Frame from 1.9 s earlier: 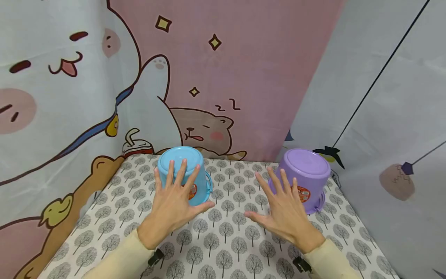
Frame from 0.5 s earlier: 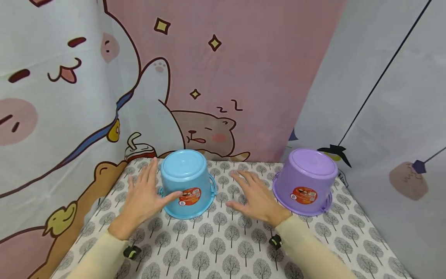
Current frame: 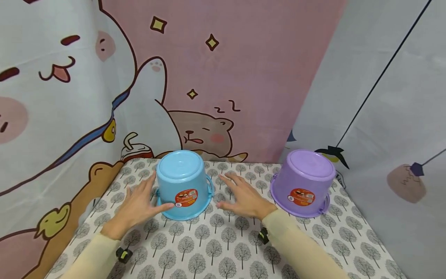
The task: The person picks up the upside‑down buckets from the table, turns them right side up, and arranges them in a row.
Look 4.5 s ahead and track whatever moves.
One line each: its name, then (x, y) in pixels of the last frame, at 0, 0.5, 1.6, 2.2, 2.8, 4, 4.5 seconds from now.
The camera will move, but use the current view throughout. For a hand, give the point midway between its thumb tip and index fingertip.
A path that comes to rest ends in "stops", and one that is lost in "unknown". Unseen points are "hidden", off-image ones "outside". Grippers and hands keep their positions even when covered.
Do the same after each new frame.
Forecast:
light blue plastic bucket: (183, 184) (183, 184) (184, 183) (185, 179) (185, 174) (189, 163) (192, 160)
left hand: (168, 187) (173, 193) (175, 195) (175, 192) (172, 185) (168, 180) (165, 179)
right hand: (222, 190) (219, 191) (211, 194) (212, 192) (211, 186) (222, 183) (226, 177)

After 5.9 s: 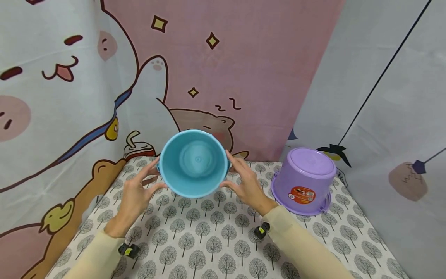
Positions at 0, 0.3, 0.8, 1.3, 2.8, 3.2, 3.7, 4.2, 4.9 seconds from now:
left hand: (166, 173) (165, 167) (162, 158) (162, 156) (180, 161) (199, 170) (225, 181) (243, 186) (261, 186)
right hand: (228, 169) (225, 165) (218, 159) (216, 155) (234, 168) (244, 177) (262, 190) (287, 200) (324, 212)

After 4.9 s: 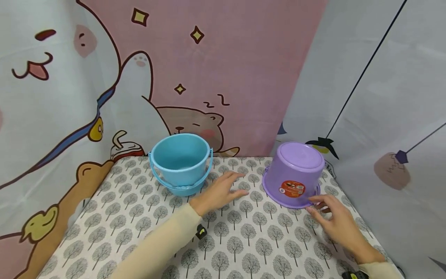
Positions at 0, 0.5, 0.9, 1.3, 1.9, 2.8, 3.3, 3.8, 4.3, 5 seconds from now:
purple plastic bucket: (295, 174) (295, 174) (295, 174) (295, 174) (294, 173) (296, 162) (297, 158) (294, 155) (287, 159) (279, 166)
left hand: (252, 183) (264, 182) (271, 181) (276, 179) (281, 181) (279, 172) (274, 167) (270, 169) (261, 165) (250, 169)
right hand: (314, 205) (321, 202) (315, 201) (312, 200) (313, 199) (319, 190) (321, 191) (327, 187) (322, 186) (315, 186)

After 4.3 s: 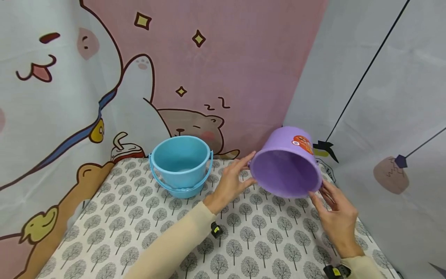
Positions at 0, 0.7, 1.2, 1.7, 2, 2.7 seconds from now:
purple plastic bucket: (286, 163) (279, 169) (268, 168) (261, 166) (259, 167) (254, 167)
left hand: (261, 168) (250, 172) (241, 171) (236, 168) (237, 163) (236, 159)
right hand: (321, 189) (315, 189) (305, 183) (294, 173) (294, 166) (287, 162)

